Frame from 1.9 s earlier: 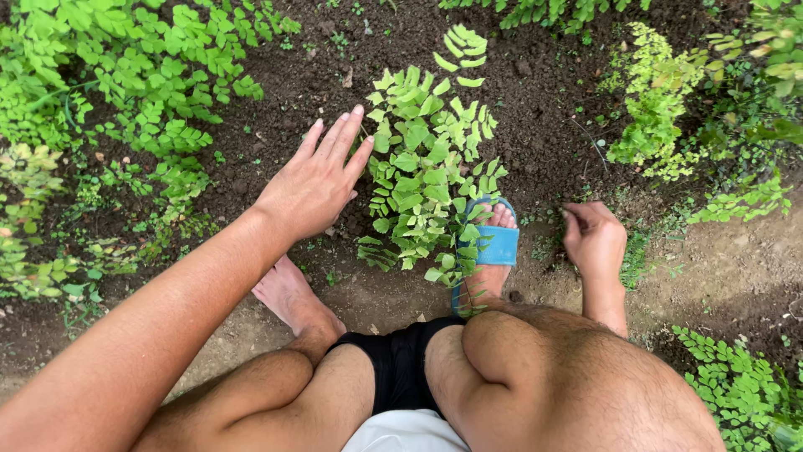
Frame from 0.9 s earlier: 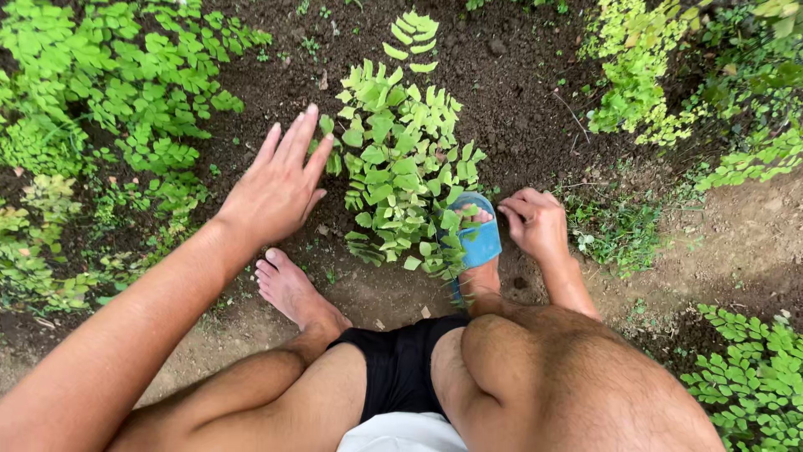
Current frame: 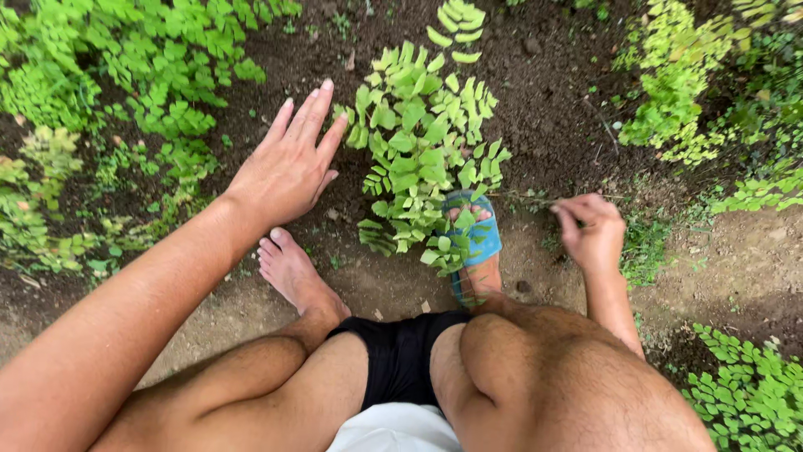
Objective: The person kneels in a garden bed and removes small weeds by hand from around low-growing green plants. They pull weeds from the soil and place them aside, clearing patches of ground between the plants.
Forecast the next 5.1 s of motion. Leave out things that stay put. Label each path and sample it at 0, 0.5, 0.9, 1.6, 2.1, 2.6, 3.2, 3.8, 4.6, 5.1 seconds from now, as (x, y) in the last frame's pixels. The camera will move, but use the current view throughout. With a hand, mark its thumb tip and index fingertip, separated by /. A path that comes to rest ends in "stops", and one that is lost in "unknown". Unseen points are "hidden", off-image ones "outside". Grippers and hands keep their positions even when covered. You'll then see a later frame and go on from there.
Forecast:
small green weed tuft: hidden hidden hidden (542, 205) (535, 208) (546, 219) (530, 206) (580, 205) (624, 190) hidden
left hand: (334, 175)/(338, 113) (331, 174)/(335, 112) (336, 184)/(342, 124) (338, 190)/(340, 130) (341, 189)/(343, 131) (342, 190)/(345, 130) (344, 190)/(347, 130) (348, 184)/(351, 125) (347, 182)/(351, 122) (340, 180)/(346, 124)
right hand: (553, 204)/(553, 199) (549, 205)/(550, 200) (547, 219)/(558, 204) (537, 214)/(547, 199) (529, 214)/(534, 209) (530, 201)/(531, 201) (532, 209)/(534, 200) (578, 218)/(588, 206) (630, 194)/(638, 189) (536, 166)/(584, 136)

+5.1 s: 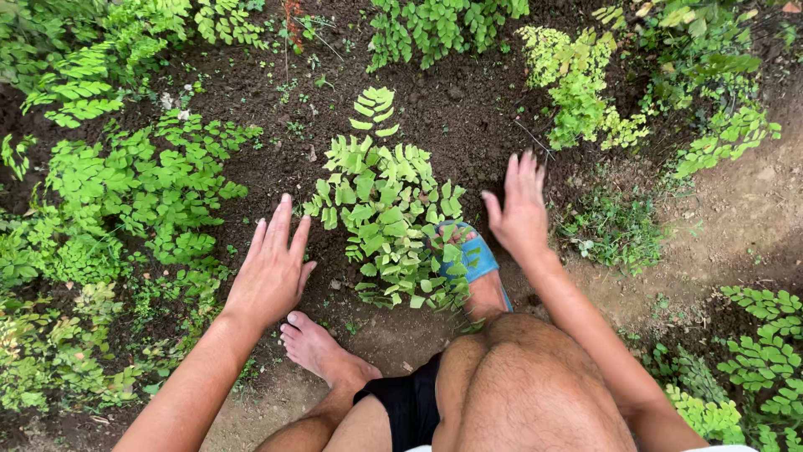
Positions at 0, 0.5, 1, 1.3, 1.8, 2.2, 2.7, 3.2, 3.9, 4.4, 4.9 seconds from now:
dark soil clod: hidden hidden hidden hidden hidden hidden hidden hidden (417, 181) (436, 177) hidden
left hand: (312, 261)/(302, 215) (311, 262)/(300, 215) (312, 266)/(301, 218) (311, 266)/(299, 217) (310, 266)/(298, 217) (311, 265)/(298, 216) (312, 260)/(303, 217) (278, 248)/(289, 215) (310, 219)/(298, 173) (316, 222)/(304, 176) (308, 227)/(309, 173)
right hand: (486, 191)/(515, 154) (453, 157)/(473, 116) (481, 163)/(469, 147) (475, 172)/(479, 150) (460, 158)/(469, 143) (466, 140)/(465, 125) (444, 126)/(453, 117) (449, 175)/(453, 152) (423, 165)/(420, 135) (432, 185)/(433, 167) (441, 183)/(437, 166)

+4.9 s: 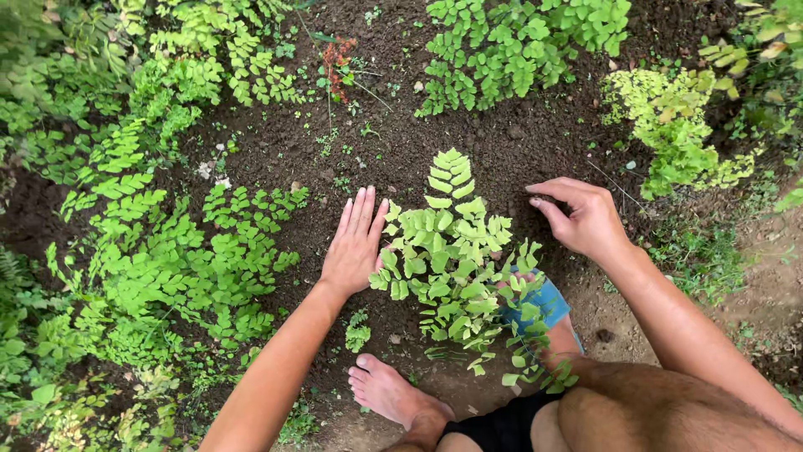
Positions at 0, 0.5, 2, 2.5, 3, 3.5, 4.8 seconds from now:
left hand: (381, 252)/(383, 196) (387, 248)/(382, 196) (389, 242)/(383, 191) (382, 247)/(382, 189) (390, 238)/(385, 181) (396, 229)/(387, 180) (397, 226)/(387, 176)
right hand: (537, 201)/(531, 184) (535, 202)/(530, 177) (490, 88)/(508, 44) (503, 118)/(511, 94) (642, 38)/(642, 18) (639, 68)/(641, 25) outside

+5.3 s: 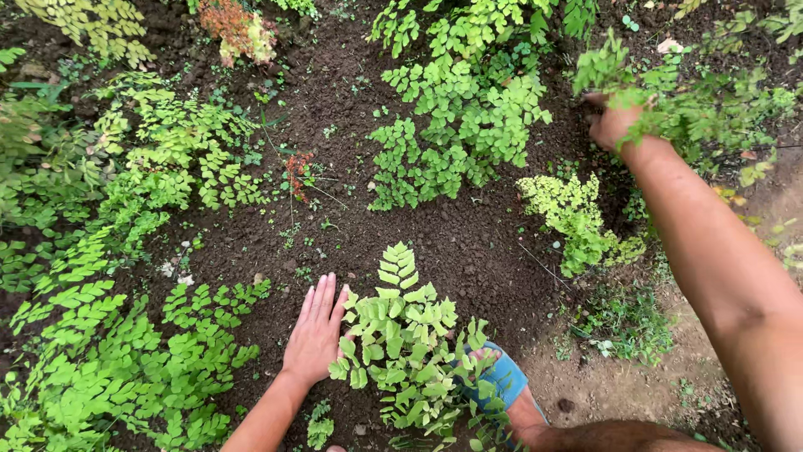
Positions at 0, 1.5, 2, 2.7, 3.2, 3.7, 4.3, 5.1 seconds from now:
bunch of small weeds with soil: (590, 105) (637, 135) (607, 119) (621, 129) (668, 110) (636, 110) (598, 109) (607, 108)
right hand: (589, 123)/(586, 101) (643, 138)/(642, 127) (607, 132)/(611, 111) (633, 138)/(634, 127) (664, 108)/(674, 107) (648, 134)/(662, 123) (609, 106)/(609, 94) (617, 113)/(613, 105)

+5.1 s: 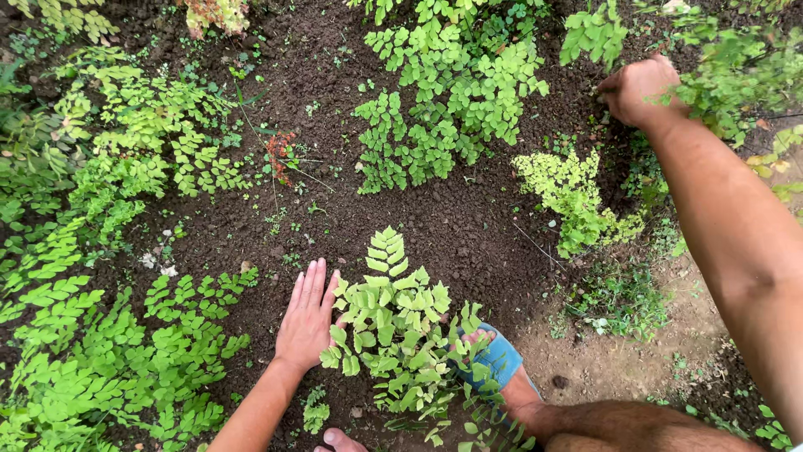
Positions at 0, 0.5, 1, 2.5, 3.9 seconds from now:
bunch of small weeds with soil: (598, 93) (616, 106) (564, 100) (699, 207) hidden
left hand: (347, 312)/(332, 267) (346, 312)/(332, 267) (346, 312)/(333, 266) (334, 319)/(334, 269) (297, 348)/(282, 337)
right hand: (609, 98)/(605, 90) (616, 113)/(618, 94) (564, 115)/(567, 100) (618, 274)/(613, 253) (391, 267)/(348, 256)

